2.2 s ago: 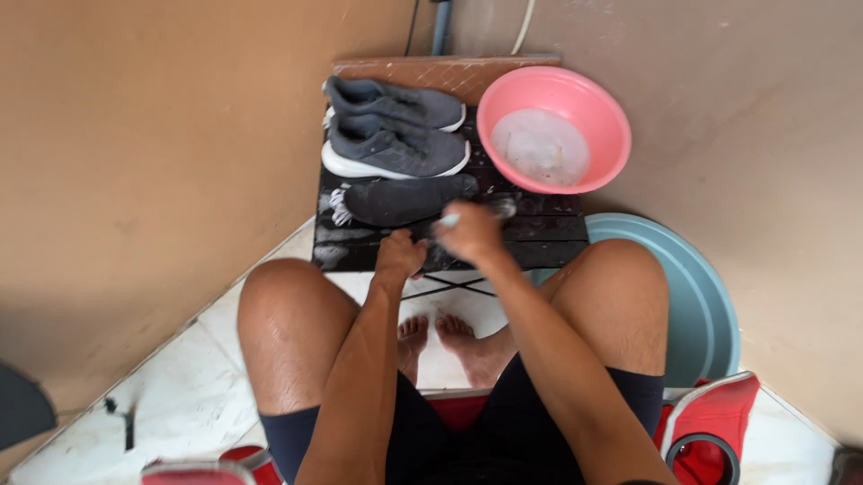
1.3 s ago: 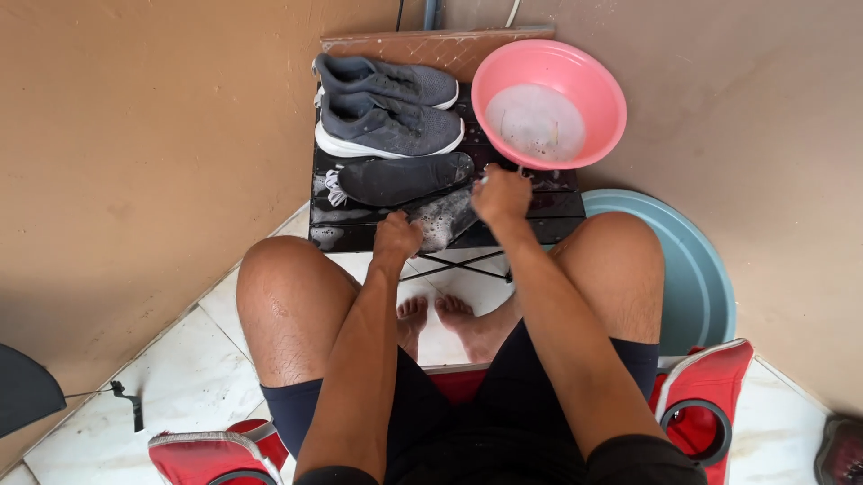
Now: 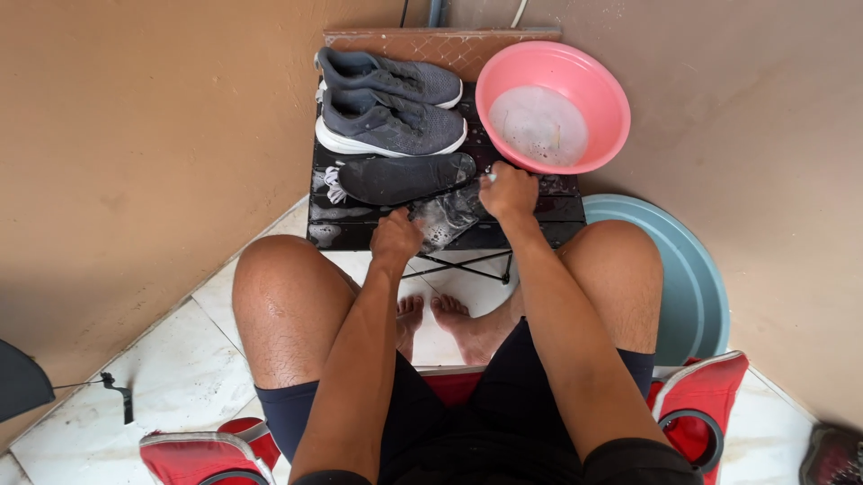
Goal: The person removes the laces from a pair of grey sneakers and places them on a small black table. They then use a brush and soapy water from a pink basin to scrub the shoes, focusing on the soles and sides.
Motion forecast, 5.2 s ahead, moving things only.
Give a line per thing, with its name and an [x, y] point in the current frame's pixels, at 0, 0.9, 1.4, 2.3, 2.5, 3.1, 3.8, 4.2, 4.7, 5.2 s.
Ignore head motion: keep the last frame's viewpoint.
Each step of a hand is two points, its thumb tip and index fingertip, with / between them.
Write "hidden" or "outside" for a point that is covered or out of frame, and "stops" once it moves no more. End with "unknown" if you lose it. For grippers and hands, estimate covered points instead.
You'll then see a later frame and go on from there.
dark soapy insole: [448, 216] [452, 211] [448, 211] [433, 226] [440, 218] [451, 213] [408, 194] [442, 215] stops
light blue scrub brush: [491, 178] [493, 177] [433, 216] [445, 206] [438, 213] [483, 179] [459, 186] [473, 170] [469, 184] [463, 183]
left hand: [415, 218]/[403, 212] [415, 214]/[401, 211] [413, 212]/[403, 213] [412, 229]/[399, 228] [417, 225]/[401, 228] [454, 216]/[438, 188] [374, 157]/[360, 162] [423, 223]/[412, 183] [423, 213]/[414, 209] [417, 213]/[414, 211]
right hand: [482, 180]/[491, 181] [484, 180]/[492, 183] [423, 206]/[434, 209] [436, 208]/[444, 207] [431, 218]/[434, 212] [475, 178]/[490, 172] [444, 207]/[460, 187] [475, 192]/[468, 179] [462, 189]/[470, 188] [457, 188]/[461, 186]

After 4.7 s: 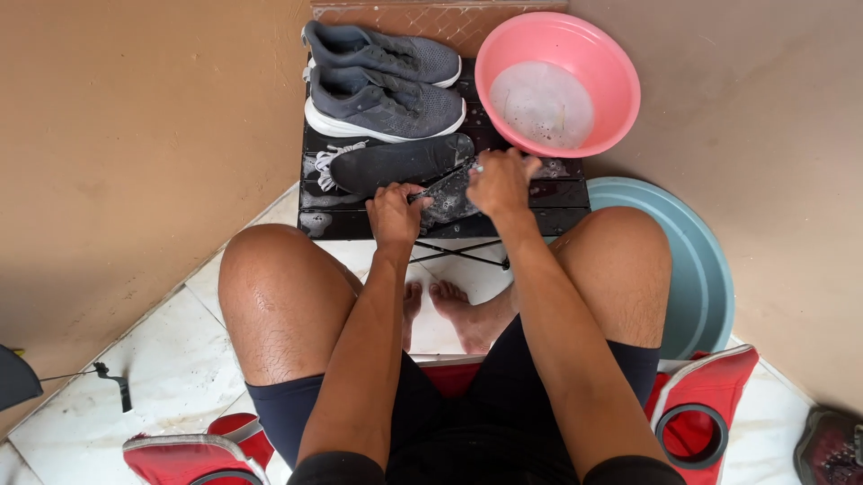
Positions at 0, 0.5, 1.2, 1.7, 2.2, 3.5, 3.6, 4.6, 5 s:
light blue scrub brush: [479, 168] [473, 167] [463, 190] [468, 184] [460, 196] [441, 190] [469, 169] [460, 198] [467, 166]
right hand: [472, 174]/[480, 173] [466, 172]/[471, 170] [452, 195]/[453, 195] [460, 190]/[460, 189] [451, 204]/[455, 202] [438, 191]/[438, 192] [461, 176]/[467, 176] [458, 197]/[457, 197] [459, 165]/[466, 171]

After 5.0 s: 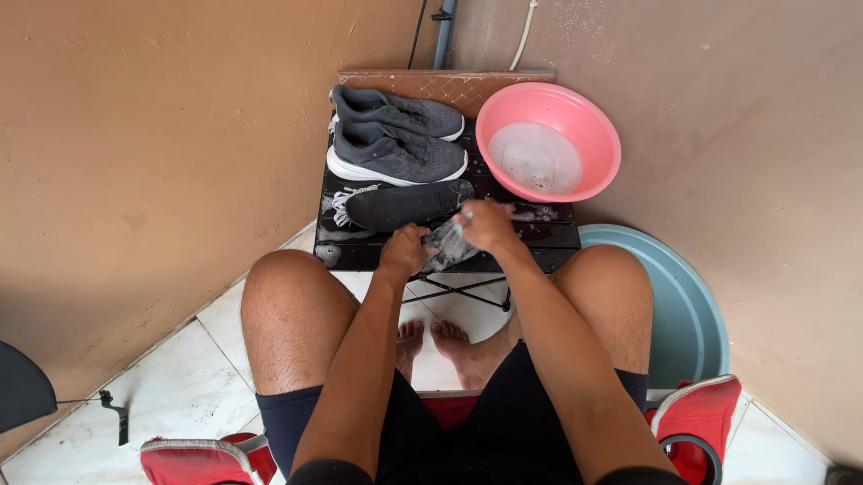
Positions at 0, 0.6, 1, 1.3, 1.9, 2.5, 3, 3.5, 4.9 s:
light blue scrub brush: [464, 218] [439, 242] [438, 239] [471, 218] [449, 234] [443, 248] [450, 225] [461, 225] [487, 215]
left hand: [425, 246]/[428, 230] [424, 249]/[420, 237] [417, 249]/[415, 246] [422, 241]/[422, 242] [422, 246]/[419, 244] [418, 241]/[416, 239] [419, 249]/[393, 243] [428, 255]/[406, 252] [393, 233]/[382, 251]
right hand: [456, 218]/[463, 223] [432, 246]/[430, 247] [430, 248]/[430, 250] [468, 219]/[473, 220] [448, 227]/[446, 229] [440, 249]/[443, 253] [436, 241]/[460, 219] [439, 251]/[456, 216] [447, 234]/[483, 206]

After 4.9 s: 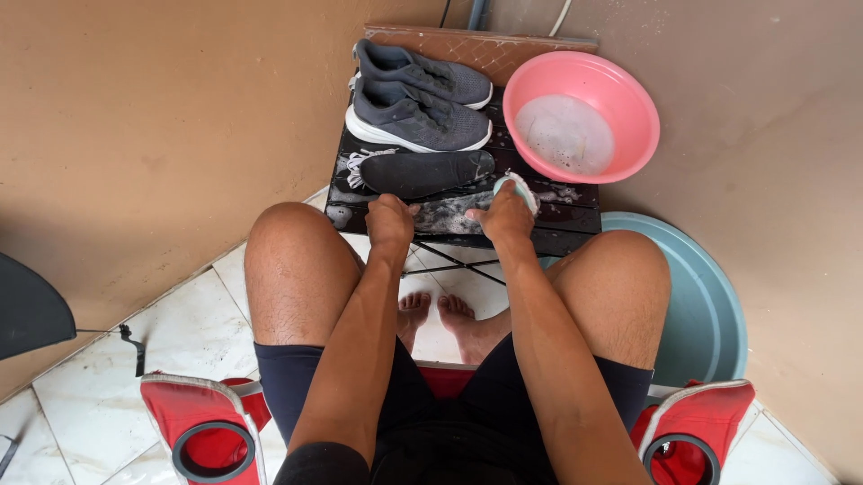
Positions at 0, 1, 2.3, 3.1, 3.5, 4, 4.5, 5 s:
dark soapy insole: [458, 214] [482, 211] [496, 207] [499, 205] [511, 210] [512, 223] [506, 222] [500, 218]
light blue scrub brush: [514, 191] [485, 190] [494, 207] [492, 205] [466, 217] [465, 218] [482, 221] [499, 199]
left hand: [415, 201]/[401, 219] [434, 206]/[432, 207] [441, 207]/[440, 208] [442, 204]/[441, 206] [446, 203]/[438, 205] [447, 216]/[440, 214] [444, 213]/[443, 213] [441, 211]/[442, 214]
right hand: [470, 207]/[510, 182] [478, 193]/[488, 196] [488, 207]/[496, 211] [487, 205]/[498, 211] [461, 203]/[465, 212] [458, 223]/[468, 227] [474, 218]/[484, 222] [493, 202]/[500, 207]

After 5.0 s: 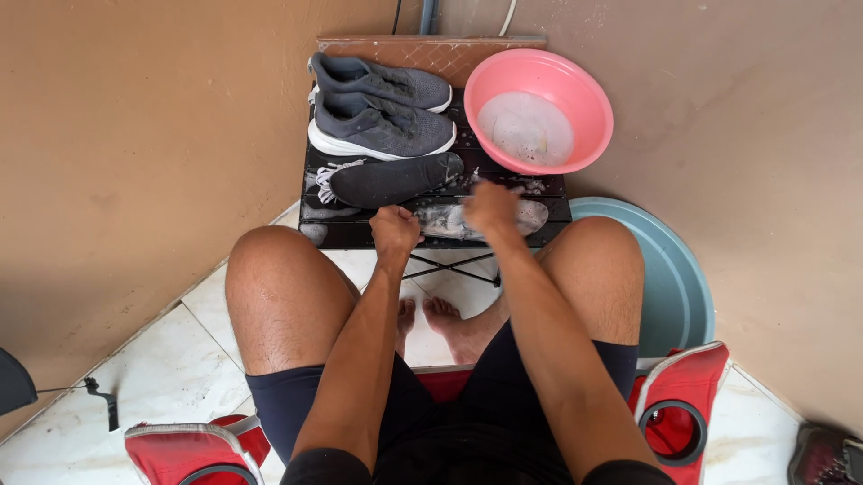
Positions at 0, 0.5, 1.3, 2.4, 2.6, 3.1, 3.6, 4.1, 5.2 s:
dark soapy insole: [473, 220] [483, 226] [453, 215] [459, 212] [457, 210] [458, 205] [451, 207] stops
light blue scrub brush: [471, 201] [426, 209] [427, 218] [505, 110] [436, 193] [435, 208] [478, 183] [459, 194] [476, 178]
left hand: [414, 218]/[415, 221] [410, 220]/[415, 220] [382, 221]/[383, 221] [415, 213]/[399, 222] [416, 214]/[411, 229] [411, 212]/[401, 215] stops
right hand: [465, 205]/[472, 208] [416, 211]/[421, 210] [419, 218]/[429, 227] [498, 101]/[509, 101] [426, 179]/[438, 180] [422, 214]/[432, 211] [469, 187]/[484, 184] [445, 201]/[460, 194] [465, 189]/[477, 178]

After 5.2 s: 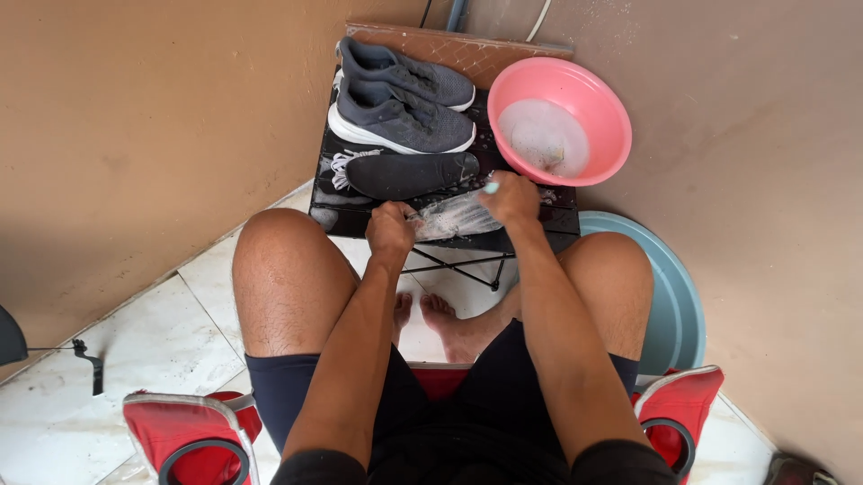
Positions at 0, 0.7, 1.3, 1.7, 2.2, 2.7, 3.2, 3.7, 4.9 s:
dark soapy insole: [461, 216] [467, 215] [471, 214] [468, 213] [467, 215] [475, 214] [474, 218] [466, 224] [433, 217]
light blue scrub brush: [489, 189] [497, 194] [437, 223] [449, 210] [438, 219] [440, 209] [454, 208] [487, 178] [478, 188]
left hand: [416, 221]/[412, 216] [412, 224]/[411, 215] [422, 225]/[417, 219] [422, 226]/[418, 221] [414, 229]/[411, 219] [410, 227]/[410, 219] [412, 228]/[410, 221] [434, 219]/[439, 202] [429, 207]/[425, 193]
right hand: [477, 198]/[490, 188] [482, 206]/[499, 193] [422, 226]/[437, 212] [433, 218]/[440, 208] [422, 223]/[430, 221] [433, 216]/[432, 214] [446, 217]/[450, 212] [488, 165]/[487, 172] [477, 201]/[472, 187]

